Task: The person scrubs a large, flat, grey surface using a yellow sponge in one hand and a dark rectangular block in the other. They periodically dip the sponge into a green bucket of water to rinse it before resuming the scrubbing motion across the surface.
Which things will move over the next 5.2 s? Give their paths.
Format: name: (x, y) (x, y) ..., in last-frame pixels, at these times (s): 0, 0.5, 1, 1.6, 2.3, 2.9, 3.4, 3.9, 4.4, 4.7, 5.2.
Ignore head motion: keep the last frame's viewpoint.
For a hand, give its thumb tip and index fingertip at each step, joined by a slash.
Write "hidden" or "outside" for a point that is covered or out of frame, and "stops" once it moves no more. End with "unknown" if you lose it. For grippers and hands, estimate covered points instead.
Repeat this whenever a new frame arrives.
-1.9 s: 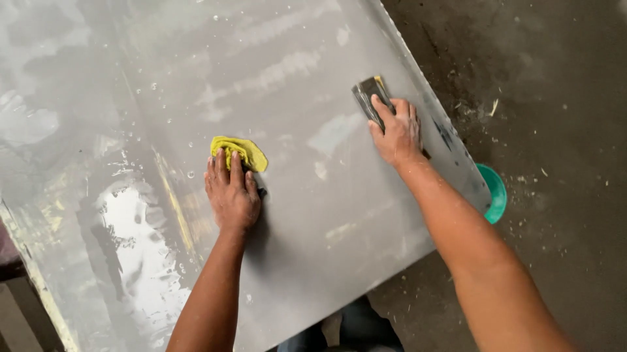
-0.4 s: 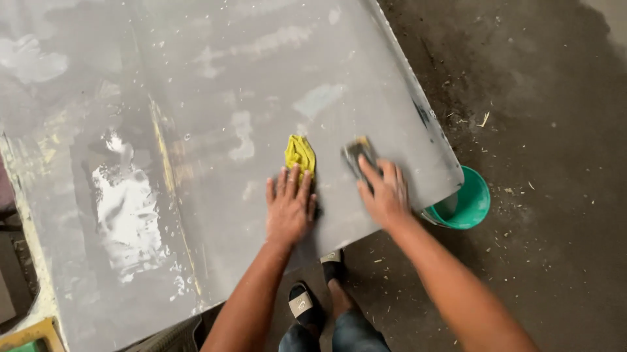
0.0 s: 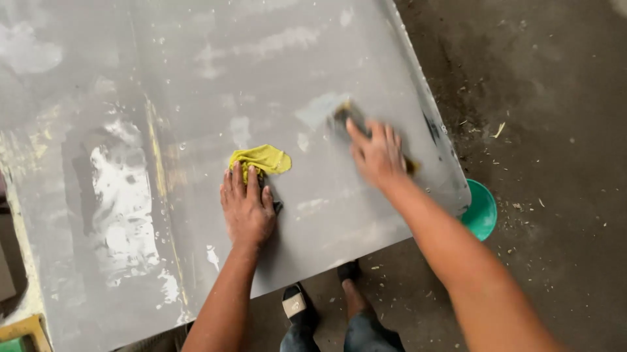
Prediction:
dark rectangular sanding block: (370, 140) (380, 221) (373, 183) (372, 150) (374, 148) (372, 119) (357, 142) (356, 218) (356, 232) (356, 136) (355, 232)
right hand: (354, 149)/(347, 123) (370, 233)/(365, 204) (358, 193)/(356, 164) (356, 158)/(356, 128) (358, 161)/(356, 131) (356, 130)/(356, 100) (341, 149)/(339, 121) (342, 230)/(335, 203) (346, 246)/(338, 219) (342, 145)/(336, 116) (344, 244)/(334, 220)

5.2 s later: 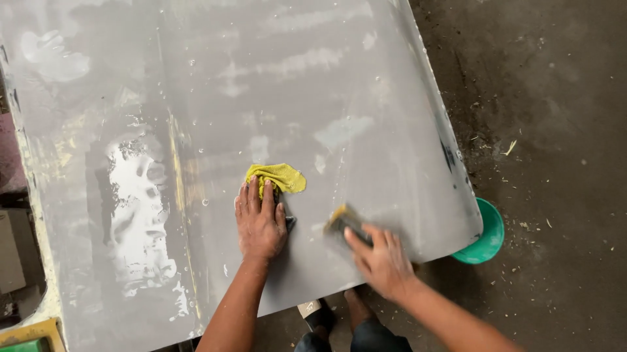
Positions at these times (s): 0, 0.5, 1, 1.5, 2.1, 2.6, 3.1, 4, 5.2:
yellow cloth: (272, 180) (270, 180) (271, 179) (273, 180) (272, 175) (271, 176) (273, 180) (290, 162) (238, 137)
dark rectangular sanding block: (366, 242) (356, 215) (368, 114) (370, 148) (367, 176) (372, 260) (371, 169) (363, 233) (324, 113)
left hand: (278, 205)/(267, 180) (278, 204)/(266, 179) (278, 206)/(266, 181) (280, 204)/(267, 180) (279, 202)/(267, 178) (278, 201)/(265, 176) (281, 203)/(267, 178) (301, 181)/(293, 158) (247, 152)/(238, 132)
right hand: (355, 253)/(346, 229) (345, 221)/(335, 195) (350, 122)/(350, 94) (354, 155)/(352, 126) (352, 186)/(337, 167) (363, 276)/(350, 251) (357, 176)/(351, 148) (352, 248)/(339, 224) (313, 121)/(305, 93)

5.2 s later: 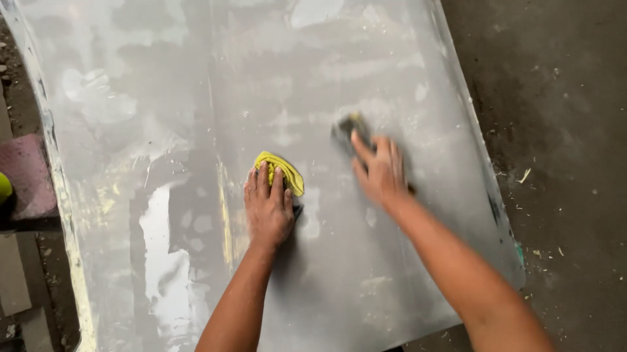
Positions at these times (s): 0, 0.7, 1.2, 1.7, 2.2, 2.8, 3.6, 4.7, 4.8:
yellow cloth: (278, 174) (279, 167) (279, 164) (277, 161) (280, 164) (275, 164) stops
dark rectangular sanding block: (369, 155) (362, 105) (351, 115) (361, 232) (349, 181) (335, 134) (356, 220) (332, 101) (330, 111)
right hand: (356, 162)/(351, 133) (348, 114)/(344, 85) (338, 125)/(333, 95) (351, 247)/(340, 222) (339, 195)/(326, 165) (323, 143)/(314, 112) (345, 230)/(331, 205) (316, 109)/(314, 78) (315, 120)/(311, 90)

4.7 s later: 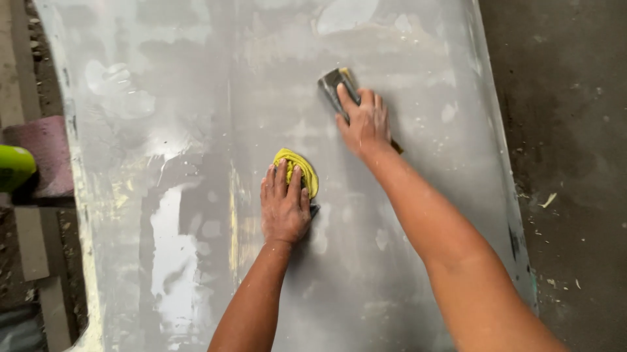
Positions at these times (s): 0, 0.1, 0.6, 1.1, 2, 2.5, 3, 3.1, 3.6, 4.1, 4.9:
yellow cloth: (295, 173) (292, 174) (293, 170) (293, 160) (299, 159) (299, 161) (332, 153) (338, 155) stops
dark rectangular sanding block: (357, 110) (353, 120) (352, 139) (365, 241) (379, 115) (390, 219) (411, 252) (421, 272) (432, 186) (448, 115) (435, 128)
left hand: (301, 189)/(294, 166) (303, 191)/(296, 167) (302, 189)/(294, 166) (310, 173)/(297, 157) (312, 172)/(303, 150) (313, 174)/(304, 152) (347, 174)/(340, 151) (351, 174)/(345, 150) stops
right hand: (339, 117)/(340, 85) (338, 129)/(336, 97) (335, 146)/(334, 114) (353, 253)/(347, 225) (362, 120)/(365, 89) (379, 226)/(370, 203) (395, 265)/(399, 235) (402, 276)/(406, 245) (412, 191)/(419, 161) (427, 122)/(435, 90) (413, 138)/(422, 108)

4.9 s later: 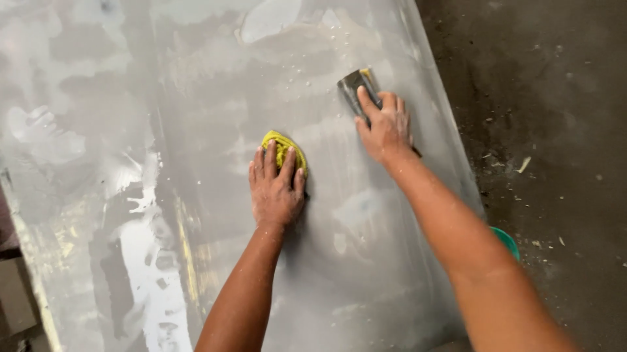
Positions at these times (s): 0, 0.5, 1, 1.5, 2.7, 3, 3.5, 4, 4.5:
dark rectangular sanding block: (375, 112) (396, 180) (387, 266) (355, 137) (381, 131) (390, 178) (364, 77) (374, 208) (373, 146)
right hand: (356, 126)/(358, 94) (383, 189)/(377, 158) (375, 279)/(370, 249) (340, 144)/(337, 113) (363, 138)/(363, 106) (374, 186)/(372, 155) (346, 84)/(345, 52) (362, 221)/(352, 192) (359, 153)/(357, 120)

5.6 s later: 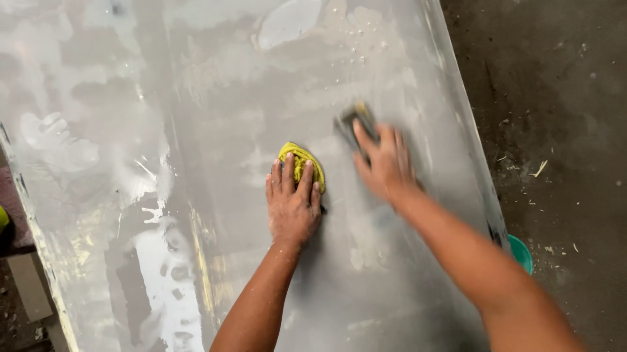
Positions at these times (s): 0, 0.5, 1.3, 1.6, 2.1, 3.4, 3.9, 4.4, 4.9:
yellow cloth: (301, 166) (300, 166) (258, 174) (262, 217) (234, 174) (254, 124) (255, 206) (165, 166) (171, 161)
dark rectangular sanding block: (374, 148) (370, 267) (339, 257) (297, 95) (327, 209) (337, 188) (339, 221) (293, 241) (237, 119)
left hand: (316, 187)/(310, 164) (308, 187)/(303, 161) (267, 197)/(261, 171) (268, 242)/(264, 213) (244, 192)/(238, 167) (265, 144)/(258, 117) (252, 242)/(248, 213) (173, 184)/(161, 163) (179, 180)/(167, 161)
right hand: (357, 156)/(356, 123) (356, 282)/(349, 251) (327, 271)/(316, 243) (281, 104)/(273, 69) (315, 222)/(307, 192) (322, 196)/(319, 161) (324, 231)/(321, 200) (283, 254)/(268, 225) (221, 126)/(214, 91)

